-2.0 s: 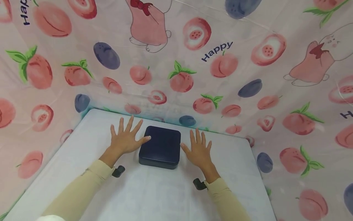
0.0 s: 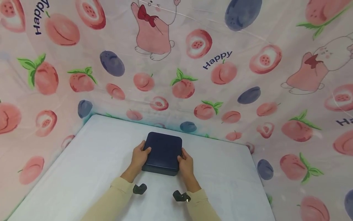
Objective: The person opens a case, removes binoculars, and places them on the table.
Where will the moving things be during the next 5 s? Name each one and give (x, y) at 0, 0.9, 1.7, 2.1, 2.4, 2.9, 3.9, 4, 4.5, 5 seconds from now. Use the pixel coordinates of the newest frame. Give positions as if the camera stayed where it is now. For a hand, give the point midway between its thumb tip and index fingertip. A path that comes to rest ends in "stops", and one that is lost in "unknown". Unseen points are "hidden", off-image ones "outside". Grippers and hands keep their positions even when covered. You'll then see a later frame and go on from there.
dark blue square lid: (163, 151) (160, 143) (141, 139) (133, 139) (125, 138) (115, 141) (112, 144) stops
left hand: (148, 144) (143, 136) (124, 132) (116, 132) (110, 132) (100, 135) (98, 139) stops
right hand: (182, 152) (179, 145) (163, 140) (155, 140) (148, 139) (138, 140) (135, 145) stops

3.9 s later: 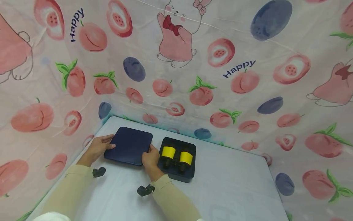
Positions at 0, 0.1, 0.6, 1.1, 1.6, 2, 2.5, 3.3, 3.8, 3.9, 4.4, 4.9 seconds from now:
left hand: (116, 140) (116, 140) (115, 142) (115, 142) (114, 141) (113, 139) (128, 132) (160, 138) (163, 152) (161, 154) stops
right hand: (150, 148) (150, 148) (148, 150) (149, 149) (147, 150) (145, 150) (152, 143) (174, 144) (178, 153) (176, 154) stops

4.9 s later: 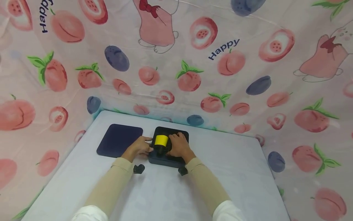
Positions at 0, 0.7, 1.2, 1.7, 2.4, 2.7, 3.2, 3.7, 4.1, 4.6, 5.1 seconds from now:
yellow and black binoculars: (169, 144) (169, 141) (170, 139) (173, 139) (178, 138) (181, 138) (183, 137) (187, 137) (190, 136) (192, 135) (196, 135)
right hand: (168, 144) (167, 142) (169, 140) (172, 139) (177, 139) (180, 139) (182, 139) (186, 138) (189, 137) (191, 135) (195, 136)

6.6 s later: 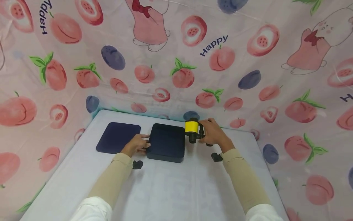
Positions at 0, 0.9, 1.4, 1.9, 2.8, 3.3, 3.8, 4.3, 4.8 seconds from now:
yellow and black binoculars: (201, 130) (205, 130) (208, 131) (211, 132) (213, 132) (213, 133) (212, 134) (212, 135) (211, 137)
right hand: (200, 131) (204, 130) (207, 131) (210, 132) (211, 132) (211, 134) (211, 134) (211, 135) (210, 137)

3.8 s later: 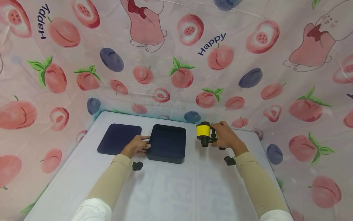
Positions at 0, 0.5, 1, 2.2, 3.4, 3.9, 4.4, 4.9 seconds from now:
yellow and black binoculars: (213, 134) (213, 135) (212, 137) (212, 140) (211, 142) stops
right hand: (211, 135) (211, 136) (211, 138) (211, 140) (210, 142) stops

